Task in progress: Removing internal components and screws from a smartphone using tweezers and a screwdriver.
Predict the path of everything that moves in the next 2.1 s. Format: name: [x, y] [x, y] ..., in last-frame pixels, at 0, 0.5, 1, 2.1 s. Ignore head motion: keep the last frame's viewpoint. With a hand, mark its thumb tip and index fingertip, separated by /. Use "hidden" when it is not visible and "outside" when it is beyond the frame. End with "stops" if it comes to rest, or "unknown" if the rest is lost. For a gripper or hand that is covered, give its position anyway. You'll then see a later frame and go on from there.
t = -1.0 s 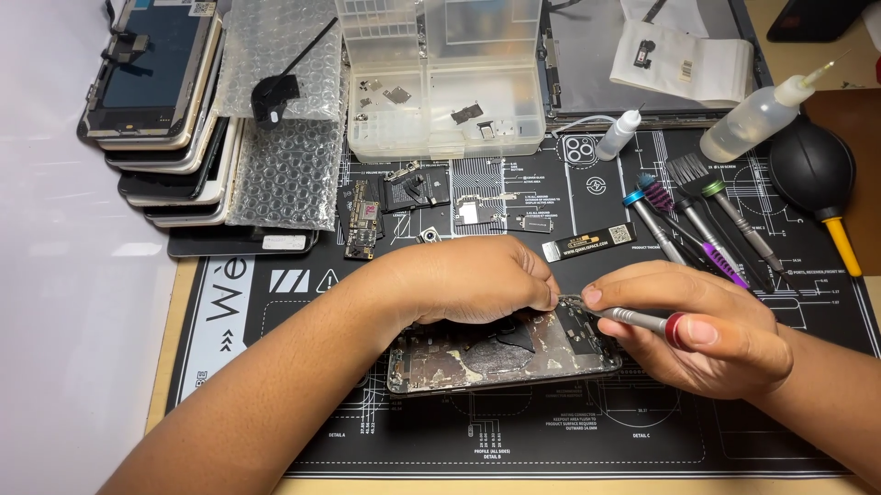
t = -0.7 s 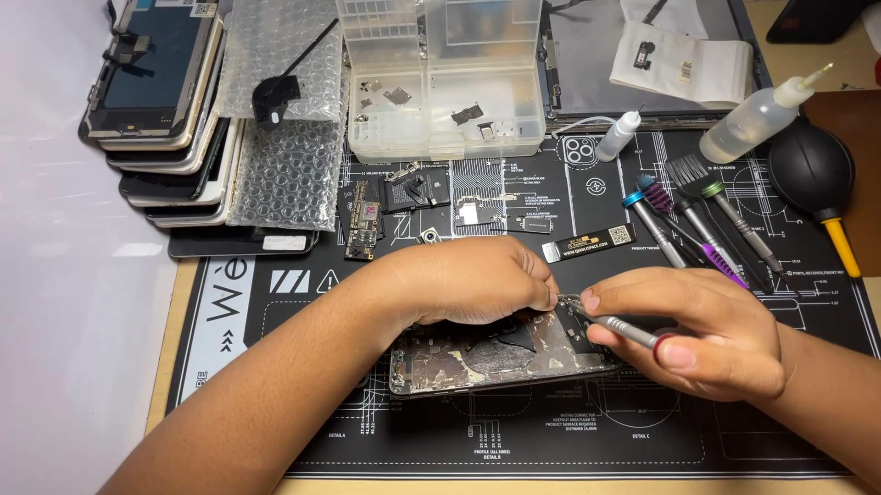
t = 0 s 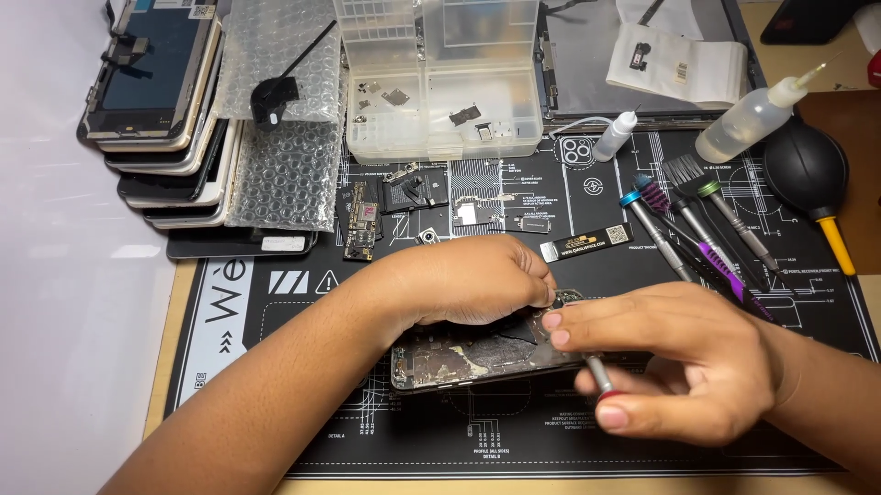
silver screwdriver with red cap: [596, 368] [628, 341] [623, 351] [629, 352]
opened smartphone chassis: [501, 344] [498, 349] [499, 350] [506, 361]
right hand: [601, 406]/[566, 342] [655, 360]/[604, 322] [650, 378]/[605, 332] [664, 381]/[582, 333]

